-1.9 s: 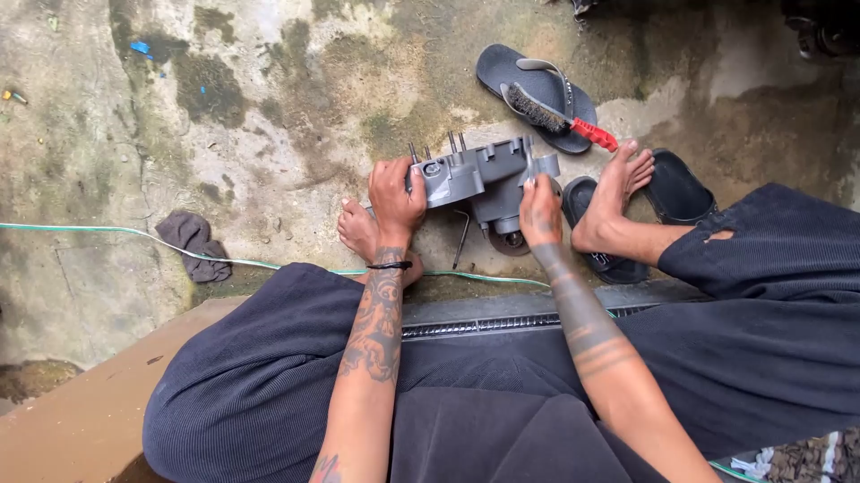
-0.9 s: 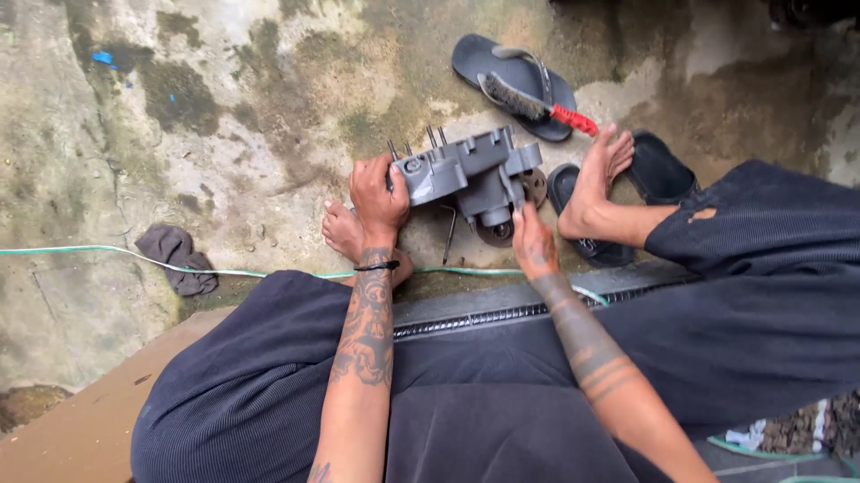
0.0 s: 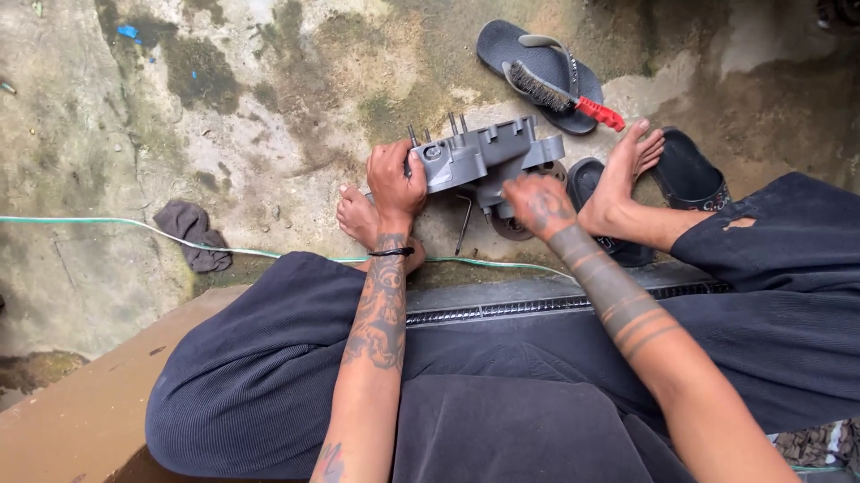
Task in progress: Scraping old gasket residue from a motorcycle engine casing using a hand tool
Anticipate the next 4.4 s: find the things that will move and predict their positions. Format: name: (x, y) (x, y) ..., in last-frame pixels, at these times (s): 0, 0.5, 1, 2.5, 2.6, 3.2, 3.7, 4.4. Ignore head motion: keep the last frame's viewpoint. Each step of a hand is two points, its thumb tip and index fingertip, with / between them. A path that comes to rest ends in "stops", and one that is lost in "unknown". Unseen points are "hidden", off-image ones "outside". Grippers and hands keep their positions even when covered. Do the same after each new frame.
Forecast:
small metal wire brush: (520, 192) (533, 194) hidden (506, 203) (508, 204) (521, 208) (532, 211) (572, 176)
right hand: (503, 195)/(513, 193) (553, 186)/(565, 158) (591, 177)/(595, 174) (514, 200)/(528, 205) (503, 211)/(513, 212) (511, 199)/(521, 205) (563, 207)/(566, 193) (606, 188)/(606, 188)

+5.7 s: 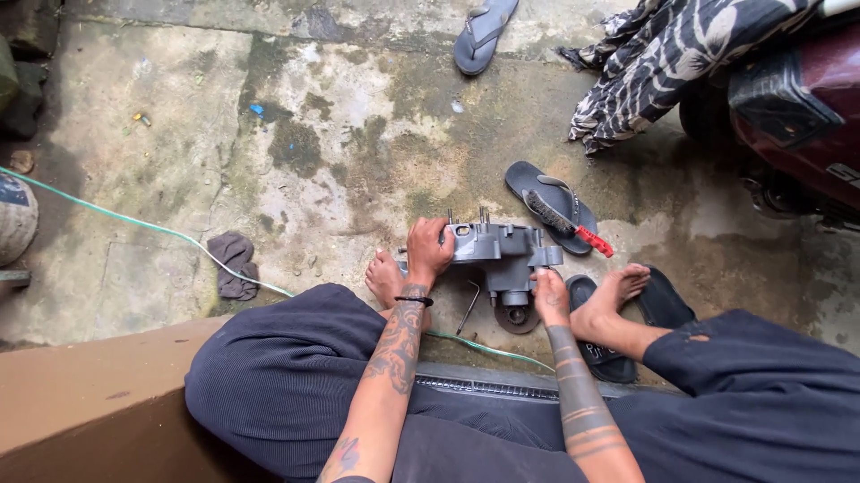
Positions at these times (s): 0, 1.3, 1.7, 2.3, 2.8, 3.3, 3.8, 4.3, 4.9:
small metal wire brush: (535, 272) (523, 244) (549, 246) (549, 244) (543, 252) (529, 246) (529, 253) (553, 267) (527, 270)
right hand: (541, 271)/(532, 277) (526, 264)/(520, 271) (551, 267)/(545, 266) (550, 259)/(552, 247) (542, 274)/(548, 251) (532, 282)/(534, 250) (531, 286)/(536, 256) (548, 297)/(558, 269) (526, 296)/(530, 268)

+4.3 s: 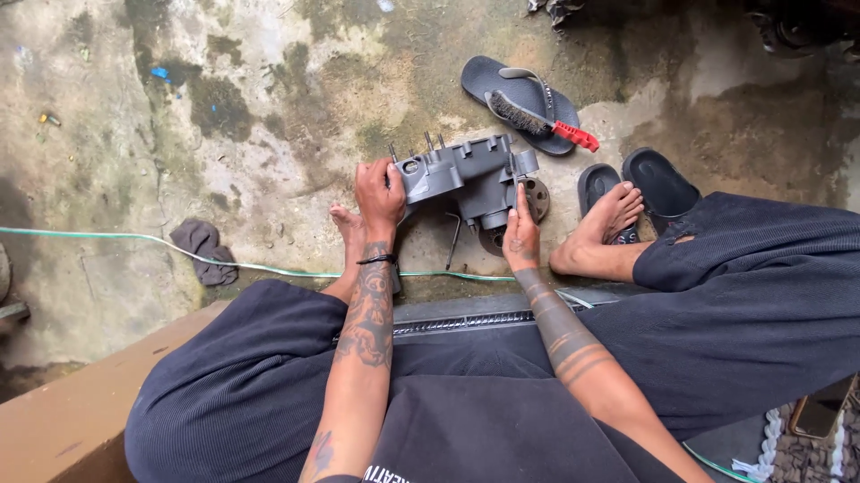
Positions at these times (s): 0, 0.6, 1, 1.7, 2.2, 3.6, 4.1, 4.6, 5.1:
small metal wire brush: (513, 177) (485, 187) (467, 165) (457, 163) (435, 165) (428, 162) (459, 170) (453, 149) (466, 161)
right hand: (514, 211)/(519, 178) (490, 217)/(488, 184) (478, 200)/(473, 168) (479, 196)/(464, 163) (460, 205)/(445, 173) (452, 199)/(437, 166) (496, 186)/(469, 168) (486, 161)/(472, 147) (492, 181)/(481, 168)

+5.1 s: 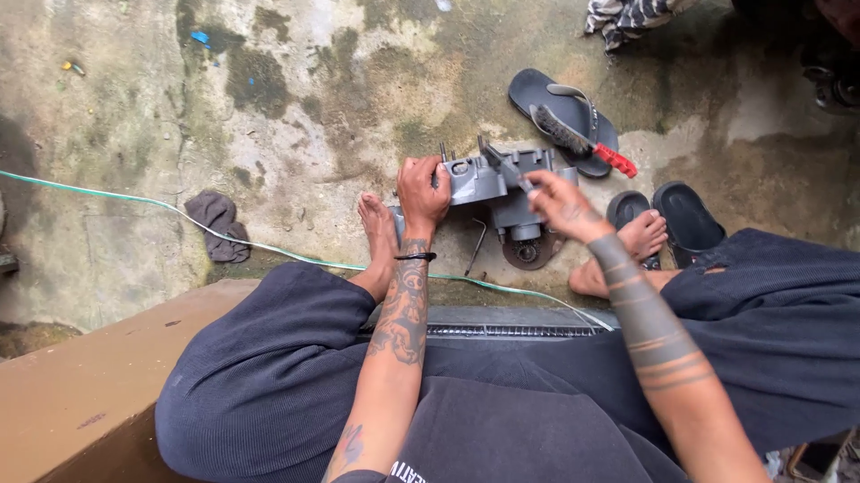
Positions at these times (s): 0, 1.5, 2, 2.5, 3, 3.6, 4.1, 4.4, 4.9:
small metal wire brush: (511, 170) (540, 180) (552, 178) (552, 181) (552, 190) (551, 177) (547, 181) (526, 175) (523, 181)
right hand: (534, 194)/(523, 180) (542, 205)/(546, 187) (555, 201)/(557, 181) (555, 204)/(553, 190) (553, 225)/(558, 204) (552, 198)/(548, 191) (551, 204)/(552, 190) (534, 207)/(531, 187) (535, 205)/(525, 193)

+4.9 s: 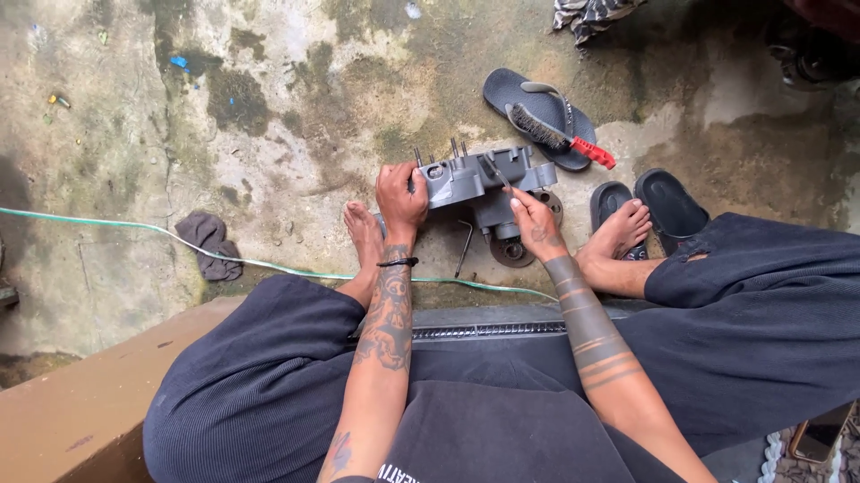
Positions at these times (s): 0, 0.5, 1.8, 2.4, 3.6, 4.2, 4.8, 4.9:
small metal wire brush: (501, 177) (497, 177) (518, 187) (504, 188) (499, 188) (513, 185) (493, 194) (512, 185)
right hand: (514, 200)/(504, 188) (512, 197)/(498, 206) (525, 204)/(518, 224) (514, 206)/(511, 228) (512, 209)/(503, 234) (521, 209)/(510, 229) (506, 215)/(500, 237) (521, 209)/(511, 231)

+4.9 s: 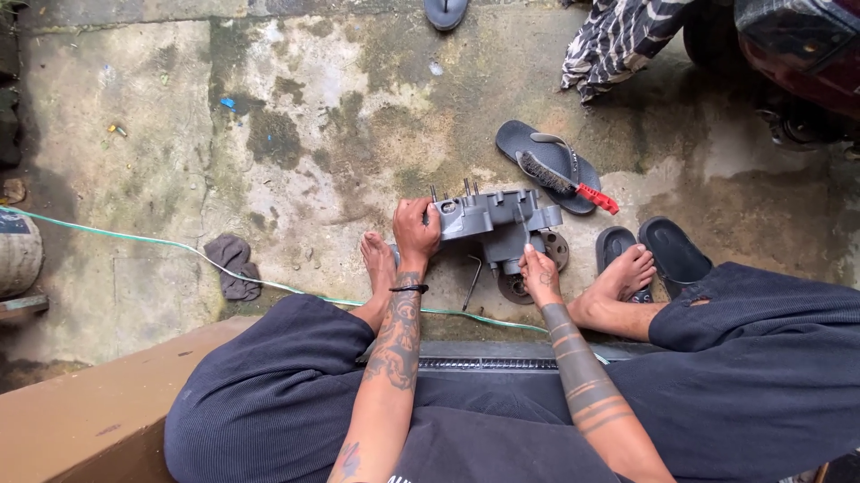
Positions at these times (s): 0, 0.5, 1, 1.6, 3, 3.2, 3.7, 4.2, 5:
right hand: (531, 246)/(520, 265) (530, 243)/(520, 262) (528, 243)/(519, 263) (529, 241)/(520, 258) (538, 237)/(528, 255) (536, 235)/(527, 253) (530, 229)/(521, 248) (527, 227)/(519, 246) (522, 236)/(514, 255)

